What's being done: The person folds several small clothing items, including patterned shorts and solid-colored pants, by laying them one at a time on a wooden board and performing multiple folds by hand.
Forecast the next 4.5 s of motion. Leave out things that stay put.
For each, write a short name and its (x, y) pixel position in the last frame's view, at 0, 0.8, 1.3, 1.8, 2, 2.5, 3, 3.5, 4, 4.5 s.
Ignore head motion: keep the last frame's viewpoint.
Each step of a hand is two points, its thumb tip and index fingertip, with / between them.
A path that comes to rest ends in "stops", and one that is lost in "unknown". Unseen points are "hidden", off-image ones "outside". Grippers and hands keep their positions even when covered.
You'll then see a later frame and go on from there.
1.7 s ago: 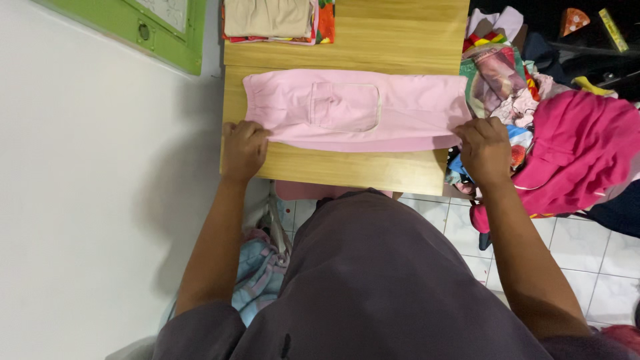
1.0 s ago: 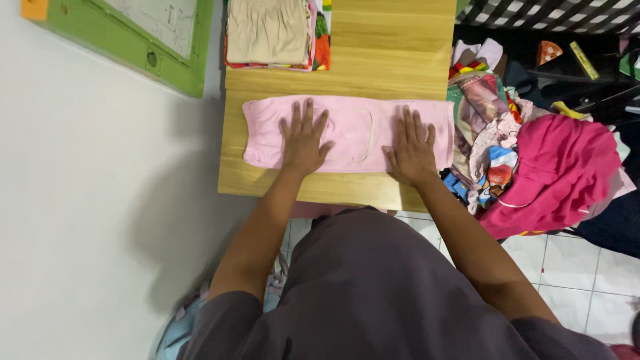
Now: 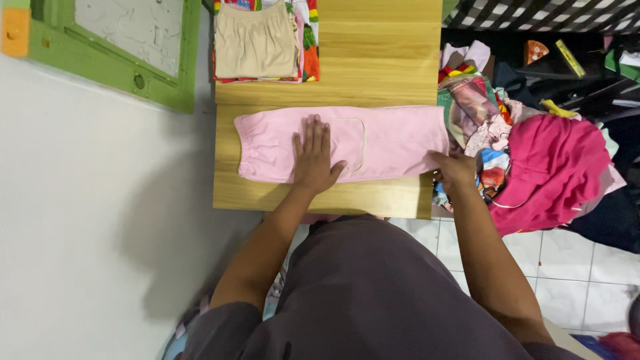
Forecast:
light pink pants: (342, 143) (310, 147) (307, 146) (277, 142) (276, 147) (283, 147) (310, 141) (333, 152) (333, 148) (265, 51)
left hand: (345, 163)/(324, 125) (342, 143)/(333, 139) (343, 155)/(330, 132) (263, 139)/(263, 136) (256, 147)/(244, 143) (262, 150)/(256, 147) (292, 154)/(291, 150) (299, 151)/(304, 152) (308, 139)/(311, 143) (229, 42)/(235, 55)
right hand: (432, 152)/(437, 153) (340, 176)/(346, 151) (362, 151)/(368, 151) (290, 194)/(273, 168) (292, 199)/(277, 172) (298, 194)/(297, 154) (312, 184)/(305, 155) (351, 137)/(348, 137) (356, 137)/(353, 134) (289, 52)/(298, 20)

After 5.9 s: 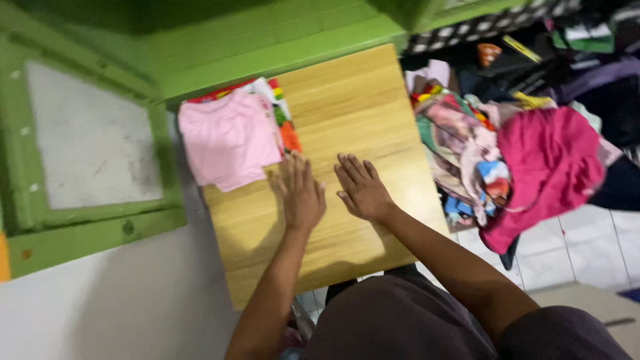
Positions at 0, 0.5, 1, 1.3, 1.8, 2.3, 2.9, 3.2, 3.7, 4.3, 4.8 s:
hot pink pants with white pocket trim: (548, 165) (548, 165) (546, 168) (545, 169) (586, 175) (561, 170) (551, 192) (547, 213) (525, 183) (496, 189) (466, 158)
left hand: (321, 180)/(304, 157) (423, 210)/(412, 180) (466, 227)/(466, 206) (475, 223)/(475, 204) (514, 213)/(512, 198) (505, 197)/(500, 192) (554, 177)/(558, 172) (560, 196)/(572, 197) (530, 149)/(562, 137) (553, 212)/(537, 170) (437, 160)/(441, 150)
right hand: (340, 192)/(339, 164) (462, 197)/(478, 178) (541, 188)/(538, 189) (519, 192)/(525, 186) outside/(635, 185) (546, 193)/(543, 193) (547, 222)/(540, 224) (611, 197)/(618, 187) (612, 189)/(596, 161) (538, 189)/(547, 176) (619, 195)/(583, 188)

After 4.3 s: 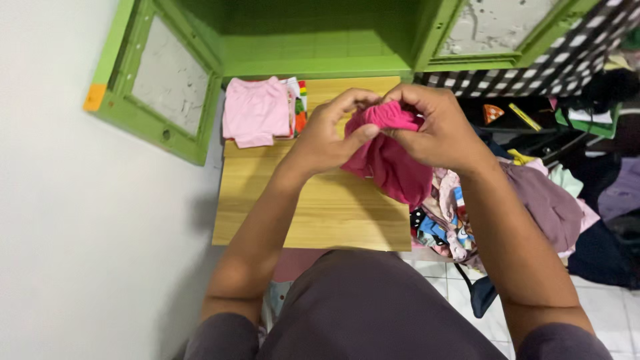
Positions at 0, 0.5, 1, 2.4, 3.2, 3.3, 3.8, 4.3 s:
hot pink pants with white pocket trim: (392, 152) (356, 120) (339, 130) (291, 164) (320, 179) stops
left hand: (378, 127)/(376, 102) (302, 72)/(315, 77) (307, 79)/(289, 81) (181, 126)/(195, 125) (247, 202)/(236, 197) (246, 201)/(235, 195) (221, 186)/(218, 182) (224, 207)/(218, 192)
right hand: (389, 127)/(389, 114) (405, 111)/(400, 116) (382, 78)/(390, 71) (401, 170)/(397, 167) (419, 196)/(418, 203) (415, 197)/(412, 202) (455, 142)/(452, 144) (440, 177)/(437, 178)

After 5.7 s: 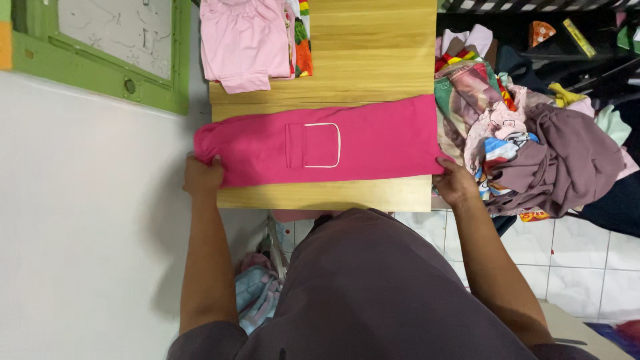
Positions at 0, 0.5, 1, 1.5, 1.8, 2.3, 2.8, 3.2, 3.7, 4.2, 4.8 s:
hot pink pants with white pocket trim: (320, 143) (323, 143) (327, 142) (348, 143) (315, 141) (312, 145) (310, 146) (335, 147) (306, 146) (300, 153) (323, 165)
left hand: (218, 158)/(202, 157) (288, 153)/(273, 128) (360, 159)/(357, 128) (393, 148)/(386, 124) (329, 113)/(349, 114) (326, 136)/(318, 127) (372, 165)/(357, 132) (381, 142)/(378, 129) (309, 139)/(315, 138) (268, 159)/(258, 152) (289, 151)/(288, 133)
right hand: (438, 155)/(436, 149) (447, 146)/(429, 147) (449, 149)/(443, 141) (473, 139)/(473, 122) (356, 160)/(360, 131) (370, 168)/(376, 139) (381, 151)/(388, 148) (399, 142)/(401, 134) (300, 185)/(300, 153) (308, 188)/(299, 161) (322, 160)/(337, 127)

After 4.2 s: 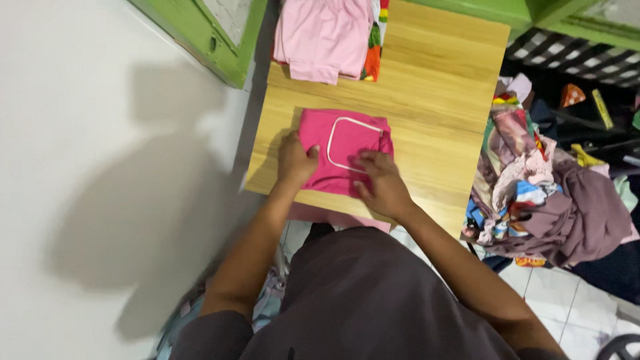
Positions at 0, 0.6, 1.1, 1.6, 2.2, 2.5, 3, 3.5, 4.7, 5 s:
hot pink pants with white pocket trim: (343, 150) (359, 166) (367, 155) (346, 132) (332, 22) (320, 4) (335, 21) stops
mauve drawstring pants: (575, 218) (575, 218) (575, 218) (575, 218) (575, 218) (575, 218) (575, 218) (575, 218) (572, 222) (589, 226)
left hand: (317, 148)/(307, 139) (340, 145)/(343, 127) (343, 141)/(330, 136) (329, 132)/(337, 120) (304, 28)/outside (292, 25)/(283, 6) (290, 37)/(269, 17) (440, 242)/(443, 239) (584, 302)/(565, 295) (565, 231)/(549, 225)
right hand: (358, 185)/(356, 157) (370, 162)/(389, 133) (376, 158)/(385, 152) (373, 140)/(391, 110) (359, 42)/(361, 27) (342, 41)/(353, 27) (364, 92)/(375, 64) (446, 183)/(456, 167) (595, 235)/(608, 233) outside

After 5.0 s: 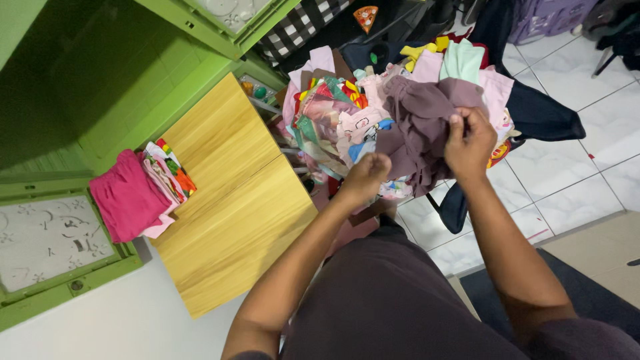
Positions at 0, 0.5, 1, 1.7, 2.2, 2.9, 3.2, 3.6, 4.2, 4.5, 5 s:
mauve drawstring pants: (425, 128) (388, 139) (322, 192) (264, 223) (236, 235) (266, 237) (258, 223) (225, 209) (263, 212) (268, 202) (270, 205)
left hand: (390, 164)/(390, 160) (339, 137)/(354, 121) (278, 198)/(298, 182) (219, 239)/(191, 205) (120, 249)/(138, 237) (213, 283)/(176, 262) (232, 239)/(216, 222) (136, 249)/(138, 236) (149, 251)/(153, 245) (201, 242)/(188, 247) (193, 244)/(193, 252)
right hand: (456, 116)/(455, 116) (380, 190)/(384, 182) (362, 161)/(331, 138) (210, 223)/(208, 210) (222, 227)/(236, 209) (182, 212)/(197, 212) (154, 188)/(167, 185) (296, 214)/(292, 192) (299, 167)/(304, 149) (333, 150)/(328, 136) (335, 147)/(332, 138)

